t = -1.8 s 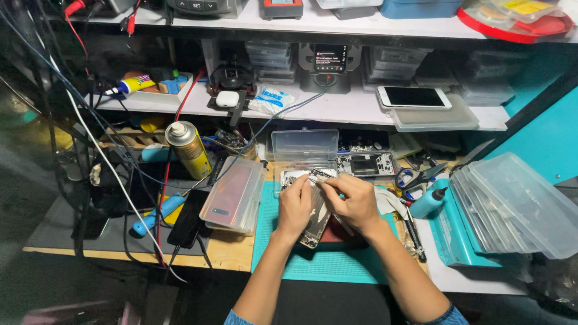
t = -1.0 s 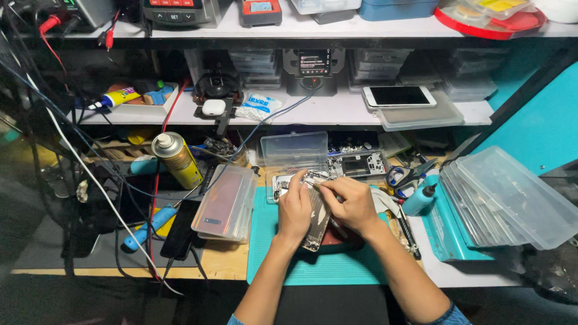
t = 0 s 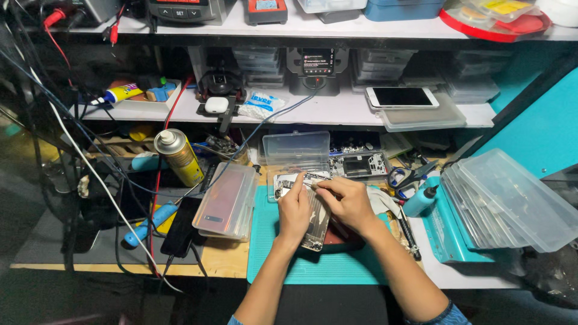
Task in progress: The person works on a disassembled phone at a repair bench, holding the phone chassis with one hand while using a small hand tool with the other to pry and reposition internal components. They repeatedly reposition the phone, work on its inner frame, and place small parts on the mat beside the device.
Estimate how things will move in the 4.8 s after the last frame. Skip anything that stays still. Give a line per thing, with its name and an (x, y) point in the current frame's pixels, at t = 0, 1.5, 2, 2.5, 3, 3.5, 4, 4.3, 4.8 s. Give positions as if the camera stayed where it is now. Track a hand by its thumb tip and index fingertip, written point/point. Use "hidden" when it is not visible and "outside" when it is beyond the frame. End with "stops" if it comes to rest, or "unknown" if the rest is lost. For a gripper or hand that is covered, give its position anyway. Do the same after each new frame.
phone chassis: (316, 213) (314, 212) (313, 211) (315, 211) (319, 210) (317, 211) (317, 207) (329, 209) (319, 205)
thin metal pry tool: (328, 190) (325, 190) (327, 190) (330, 189) (337, 187) (337, 187) (337, 184) (352, 187) (342, 183)
left hand: (303, 187)/(303, 172) (300, 186)/(300, 170) (302, 186)/(301, 170) (305, 186)/(305, 170) (312, 185)/(311, 168) (312, 189)/(311, 168) (313, 186)/(310, 164) (326, 189)/(322, 164) (314, 185)/(311, 162)
right hand: (320, 191)/(319, 184) (319, 194)/(318, 185) (321, 191)/(320, 184) (324, 187)/(322, 182) (332, 185)/(329, 182) (330, 184)/(327, 182) (329, 182)/(325, 182) (341, 185)/(339, 178) (330, 181)/(327, 182)

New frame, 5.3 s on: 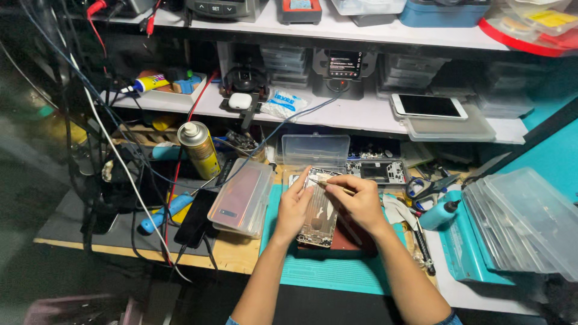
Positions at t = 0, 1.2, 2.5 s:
phone chassis: (319, 209) (293, 198) (309, 203)
thin metal pry tool: (340, 188) (336, 168) (335, 190)
left hand: (314, 188)/(311, 165) (285, 193)/(281, 175) (300, 186)/(301, 176)
right hand: (330, 188)/(330, 181) (329, 165)/(327, 165) (324, 193)/(326, 186)

